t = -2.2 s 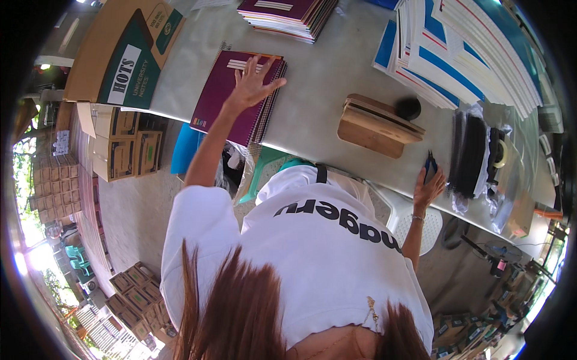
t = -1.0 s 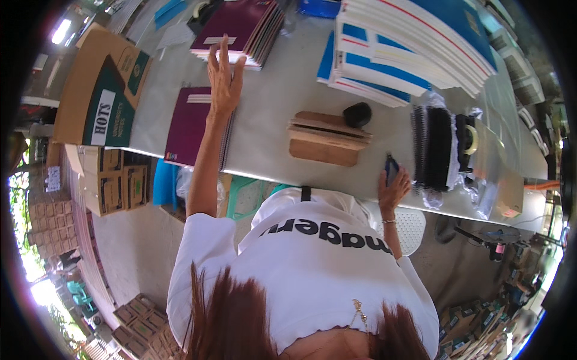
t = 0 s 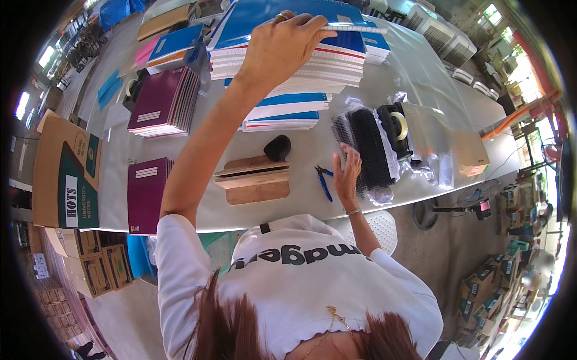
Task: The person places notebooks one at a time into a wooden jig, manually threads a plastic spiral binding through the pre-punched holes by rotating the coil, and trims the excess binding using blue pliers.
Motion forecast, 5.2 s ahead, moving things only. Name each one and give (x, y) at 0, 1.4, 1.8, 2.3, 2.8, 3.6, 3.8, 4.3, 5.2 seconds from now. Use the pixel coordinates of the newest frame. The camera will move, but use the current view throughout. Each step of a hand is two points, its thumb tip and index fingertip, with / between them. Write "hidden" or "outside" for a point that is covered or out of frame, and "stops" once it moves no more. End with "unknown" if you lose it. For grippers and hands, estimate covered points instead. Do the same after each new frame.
blue notebook: (293, 18) (306, 148) (310, 148) (242, 168) (243, 168) (236, 164) stops
black spiral coil: hidden hidden hidden hidden (361, 175) (375, 140) (397, 136) (408, 141) (412, 146)
left hand: (329, 41)/(327, 24) (251, 166)/(250, 155) (262, 167)/(257, 156) (220, 179)/(211, 165) (177, 159)/(187, 148) (298, 177)/(283, 153) (300, 172)/(281, 160) (296, 162)/(282, 156) (296, 161)/(281, 155)
right hand: (333, 156)/(344, 145) (337, 162)/(345, 146) (338, 163)/(342, 151) (327, 168)/(330, 152) (366, 179)/(371, 174) (380, 142)/(378, 134) (403, 141)/(404, 134) (416, 146)/(418, 142) (417, 150)/(416, 148)

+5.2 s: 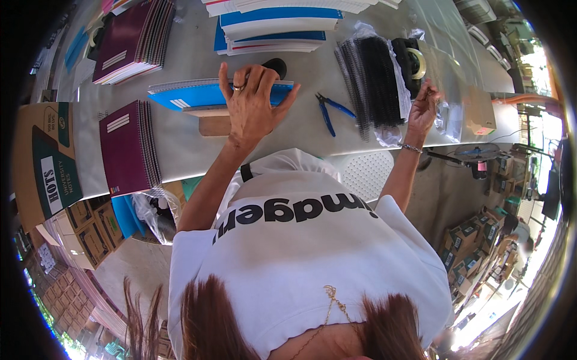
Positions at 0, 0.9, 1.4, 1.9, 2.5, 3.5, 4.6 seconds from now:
black spiral coil: (428, 88) (421, 69) (422, 52) (417, 43) (417, 41) (410, 53) (300, 99)
right hand: (433, 93)/(433, 91) (431, 77)/(434, 72) (430, 56)/(428, 51) (424, 41)/(423, 35) (422, 41)/(423, 36) (425, 63)/(431, 62) (378, 114)/(384, 108)

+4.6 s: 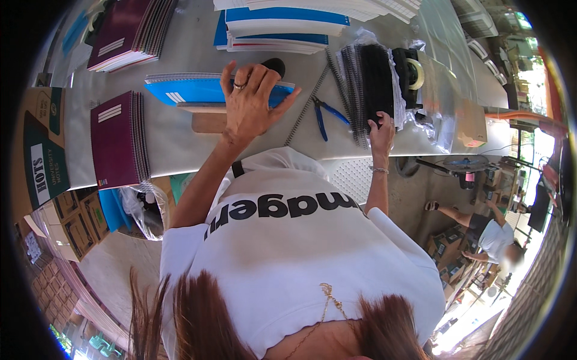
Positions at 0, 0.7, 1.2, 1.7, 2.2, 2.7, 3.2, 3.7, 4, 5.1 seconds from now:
blue notebook: (217, 90) (214, 93) (216, 91) (211, 104) (214, 112) (213, 96) (215, 92) (211, 93) (211, 97) (199, 103)
black rounded block: (273, 67) (273, 67) (273, 67) (273, 67) (273, 67) (273, 67) (273, 67) (273, 67) (268, 73) (294, 96)
black spiral coil: (368, 121) (419, 117) (421, 95) (296, 112) (291, 136) (295, 102) (299, 90) (297, 111) (323, 137) (313, 124)
left hand: (295, 92)/(275, 83) (295, 100)/(278, 90) (294, 96)/(279, 89) (282, 122)/(280, 111) (272, 135)/(278, 126) (289, 110)/(279, 96) (290, 94)/(283, 80) (277, 115)/(286, 101) (280, 123)/(284, 113) (277, 126)/(266, 105)
right hand: (371, 121)/(379, 116) (426, 108)/(426, 107) (428, 93)/(425, 87) (297, 115)/(302, 110) (295, 140)/(291, 130) (302, 108)/(303, 103) (301, 94)/(305, 87) (295, 107)/(298, 107) (274, 84)/(271, 68) (311, 109)/(290, 80)

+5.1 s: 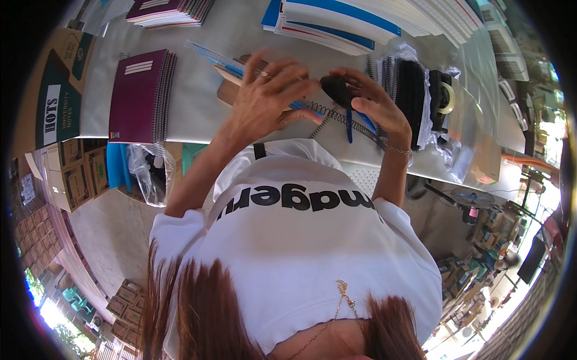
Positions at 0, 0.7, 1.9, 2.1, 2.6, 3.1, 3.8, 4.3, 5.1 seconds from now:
blue notebook: (239, 74) (253, 79) (262, 79) (264, 77) (270, 77) (273, 76) (273, 79) (273, 76) (273, 84)
black rounded block: (336, 89) (328, 99) (333, 76) (333, 84) (332, 60) (325, 70) (313, 57) (321, 63) (293, 58)
black spiral coil: (347, 121) (339, 128) (341, 111) (344, 107) (333, 95) (333, 91) (326, 85) (319, 80) (305, 88)
left hand: (312, 114)/(305, 92) (292, 107)/(285, 86) (303, 103)/(296, 73) (305, 101)/(300, 66) (295, 90)/(283, 56) (295, 85)/(280, 55) (278, 75)/(259, 48) (279, 77)/(259, 50) (259, 79)/(237, 56)
right hand: (349, 106)/(333, 74) (324, 113)/(315, 84) (332, 86)/(323, 74) (325, 94)/(328, 72) (326, 71)/(317, 63) (312, 77)/(309, 61) (348, 36)/(297, 41) (302, 70)/(310, 61) (294, 50)/(304, 42)

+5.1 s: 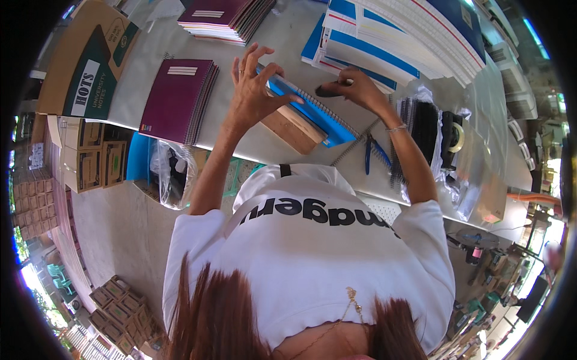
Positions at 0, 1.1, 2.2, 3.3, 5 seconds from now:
blue notebook: (308, 110) (310, 108) (311, 106) (295, 101) (300, 106)
black rounded block: (329, 90) (328, 89) (324, 90) (296, 80) (287, 71)
black spiral coil: (335, 118) (337, 113) (337, 106) (322, 124) (308, 101)
left hand: (296, 104)/(281, 79) (303, 99)/(287, 74) (290, 86)/(279, 58) (270, 73)/(266, 55) (259, 71)/(258, 46)
right hand: (330, 83)/(338, 77) (333, 80)/(328, 81) (318, 81)/(321, 78) (294, 69)/(302, 70) (279, 52)/(285, 57)

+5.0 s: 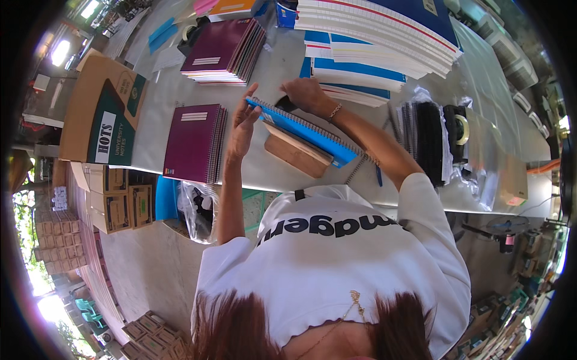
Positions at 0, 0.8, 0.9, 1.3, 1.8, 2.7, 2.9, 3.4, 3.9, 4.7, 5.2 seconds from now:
blue notebook: (304, 134) (307, 133) (309, 134) (328, 128) (328, 130) (328, 135) (317, 140) (254, 114) (190, 138) stops
blue pliers: (379, 175) (379, 175) (379, 175) (383, 160) (324, 155) (267, 175) (337, 164) (389, 168) stops
black rounded block: (287, 103) (315, 110) stops
black spiral coil: (311, 128) (311, 124) (311, 124) (327, 124) (328, 128) (330, 132) (327, 134) (247, 81) (218, 139) (215, 143) (215, 143)
left hand: (260, 109)/(255, 86) (269, 117)/(262, 104) (269, 120)/(261, 117) (286, 138)/(277, 137) (287, 140)/(284, 133) (284, 150)/(289, 137) (287, 148)/(292, 134) (199, 124)/(197, 115) (156, 163)/(155, 162) (220, 121)/(208, 109) (224, 127)/(214, 108)
right hand: (276, 87)/(283, 90) (321, 109)/(318, 104) (342, 120)/(341, 112) (374, 167)/(391, 160) (327, 174)/(345, 151) (294, 170)/(283, 172) (352, 175)/(353, 164) (391, 170)/(403, 160) stops

